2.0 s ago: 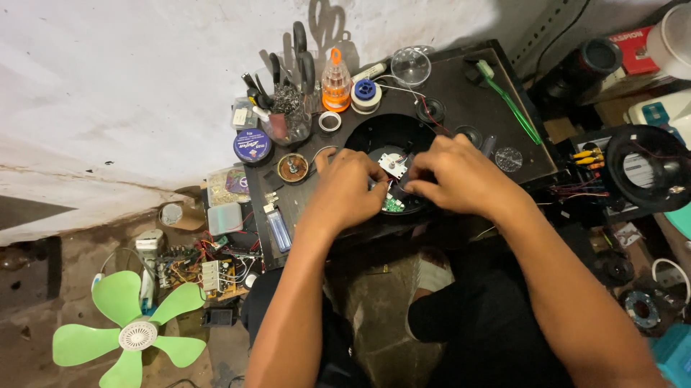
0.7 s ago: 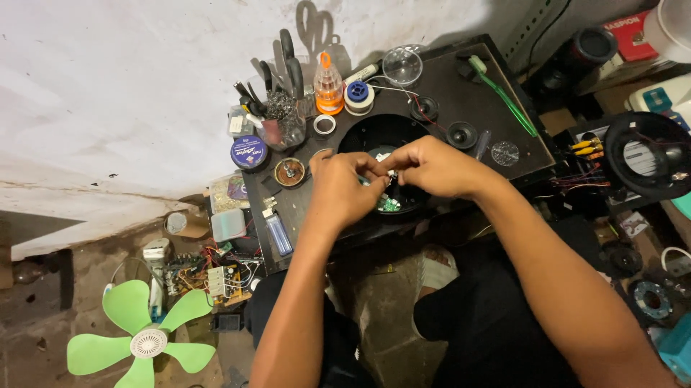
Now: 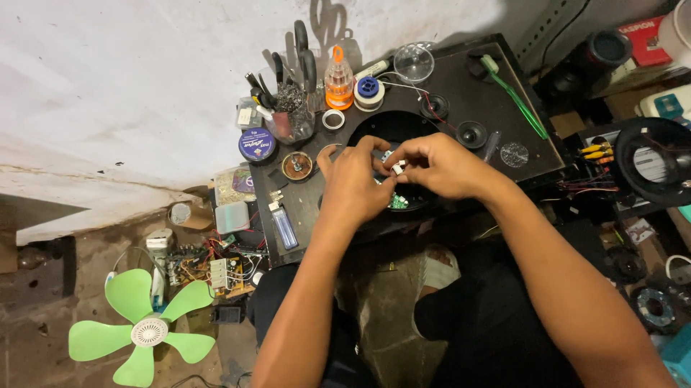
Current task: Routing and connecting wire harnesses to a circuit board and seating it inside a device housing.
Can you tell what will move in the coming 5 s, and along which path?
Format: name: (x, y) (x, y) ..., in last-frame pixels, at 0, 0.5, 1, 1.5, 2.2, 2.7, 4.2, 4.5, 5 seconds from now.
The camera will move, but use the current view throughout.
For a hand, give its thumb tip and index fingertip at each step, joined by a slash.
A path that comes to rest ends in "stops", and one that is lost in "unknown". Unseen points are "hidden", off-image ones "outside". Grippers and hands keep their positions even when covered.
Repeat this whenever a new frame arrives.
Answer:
thin wire harness with white connectors: (397, 168) (397, 165) (399, 167) (390, 179) (385, 185) (384, 186) (390, 171) stops
left hand: (390, 180)/(385, 151) (381, 180)/(385, 160) (402, 197)/(413, 187) (353, 158)/(348, 131) (348, 151)/(341, 145) (348, 152)/(342, 145) (384, 170)/(376, 178) stops
right hand: (398, 179)/(388, 168) (400, 176)/(390, 159) (403, 172)/(394, 163) (391, 184)/(382, 176) (389, 184)/(383, 184) (386, 189)/(385, 189) (396, 178)/(390, 165) (394, 181)/(387, 166) (393, 177)/(388, 174)

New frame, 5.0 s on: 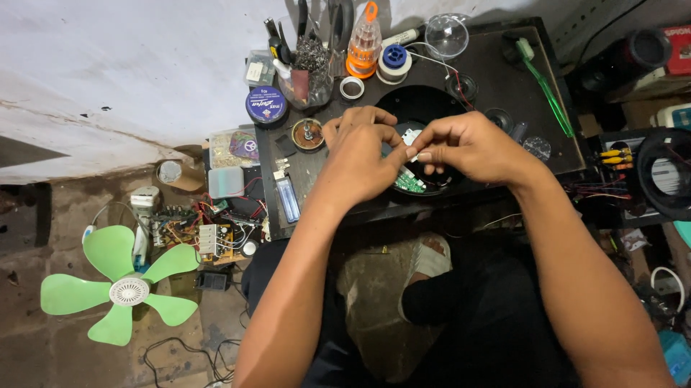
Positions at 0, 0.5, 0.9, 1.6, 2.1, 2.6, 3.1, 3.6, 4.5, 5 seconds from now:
left hand: (405, 152)/(401, 158) (403, 156)/(395, 161) (403, 155)/(392, 161) (399, 157)/(389, 161) (401, 158)/(392, 161) (402, 157)/(394, 161) (401, 157)/(395, 162) (406, 153)/(404, 157) (402, 145)/(401, 151) (384, 129)/(380, 99)
right hand: (417, 158)/(410, 154) (425, 145)/(413, 143) (459, 124)/(447, 118) (432, 140)/(436, 135) (429, 140)/(434, 138) (435, 145)/(440, 144) (439, 140)/(438, 138) (419, 151)/(407, 148) (413, 154)/(409, 145) (412, 166)/(407, 161)

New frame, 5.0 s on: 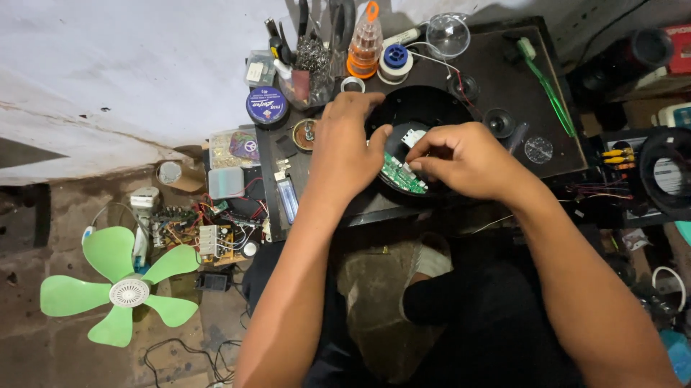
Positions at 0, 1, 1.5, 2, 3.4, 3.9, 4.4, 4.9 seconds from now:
thin wire harness with white connectors: (410, 165) (409, 170) (406, 169) (427, 163) stops
left hand: (386, 129)/(382, 99) (372, 110)/(372, 108) (372, 111)/(373, 112) (381, 124)/(363, 104) (415, 157)/(423, 149) (417, 160)/(421, 145) (416, 157)/(421, 147) (411, 120)/(416, 108)
right hand: (414, 166)/(409, 162) (410, 170)/(407, 168) (409, 171)/(407, 170) (444, 167)/(438, 163) (433, 169)/(432, 182) (435, 168)/(432, 181) (436, 170)/(429, 180) (472, 116)/(469, 105)

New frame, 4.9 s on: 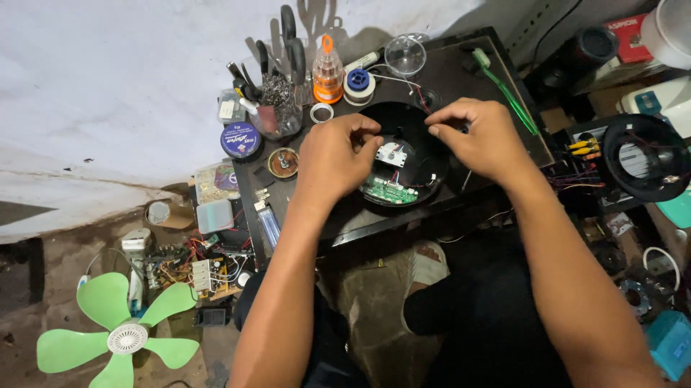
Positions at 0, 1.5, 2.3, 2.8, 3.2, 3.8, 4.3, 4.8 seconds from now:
left hand: (372, 142)/(376, 130) (343, 150)/(343, 131) (340, 153)/(340, 133) (341, 150)/(340, 132) (341, 152)/(340, 133) (341, 152)/(341, 133) (371, 134)/(370, 117) (411, 162)/(409, 125)
right hand: (431, 130)/(427, 120) (512, 161)/(518, 139) (507, 163)/(513, 138) (451, 151)/(447, 141) (436, 182)/(436, 185) (431, 170)/(428, 173) (420, 168)/(413, 164) (414, 169)/(398, 141)

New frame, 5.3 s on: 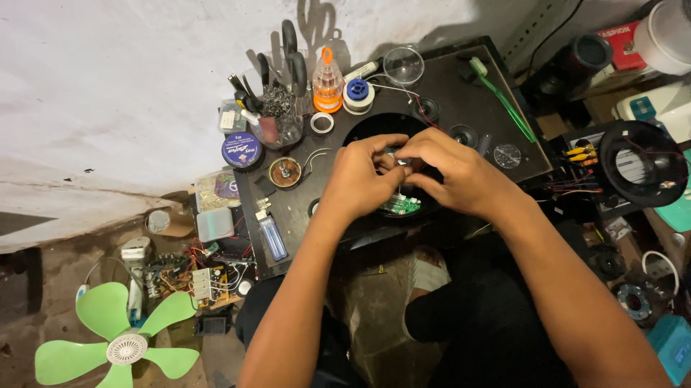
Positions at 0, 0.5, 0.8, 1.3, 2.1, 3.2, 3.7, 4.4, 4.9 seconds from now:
round black device housing with green circuit board: (393, 165) (393, 165) (393, 165) (393, 165) (393, 165) (428, 157) (425, 163) (414, 172) (396, 177)
thin wire harness with white connectors: (398, 191) (398, 191) (398, 191) (396, 190) (393, 192) (455, 199) (455, 199) (455, 199) hidden
left hand: (404, 171)/(407, 141) (383, 163)/(392, 139) (373, 178)/(379, 166) (381, 199)/(385, 191) (385, 199)/(386, 192) (354, 125)/(362, 151) (342, 127)/(351, 162) (391, 168)/(388, 163) (405, 195)/(410, 174)
right hand: (403, 176)/(394, 153) (405, 178)/(404, 168) (416, 186)/(410, 188) (407, 200)/(403, 196) (406, 202)/(404, 198) (453, 133)/(448, 116) (471, 142)/(461, 123) (450, 148)/(438, 128) (436, 152)/(427, 134)

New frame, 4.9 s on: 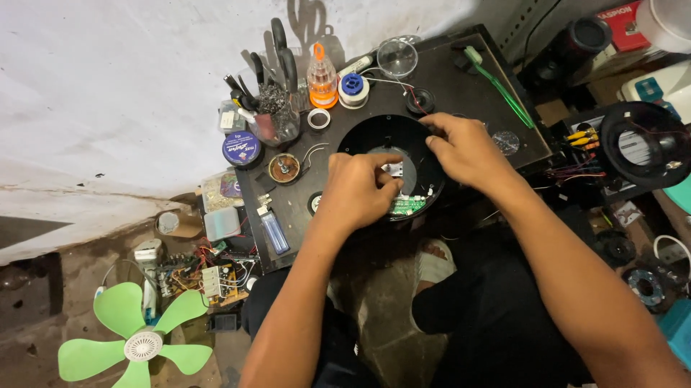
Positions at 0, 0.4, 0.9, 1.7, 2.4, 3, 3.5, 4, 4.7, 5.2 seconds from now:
thin wire harness with white connectors: hidden hidden hidden hidden (383, 193) (389, 195) (398, 200) (396, 199) (392, 200) (391, 203)
left hand: (399, 183)/(403, 162) (398, 178)/(394, 155) (403, 179)/(398, 156) (400, 194)/(405, 159) (393, 196)/(401, 159) (392, 195)/(402, 164) (394, 187)/(400, 172) stops
right hand: (429, 139)/(420, 123) (429, 139)/(419, 123) (431, 142)/(423, 125) (434, 140)/(432, 120) (409, 191)/(422, 203) stops

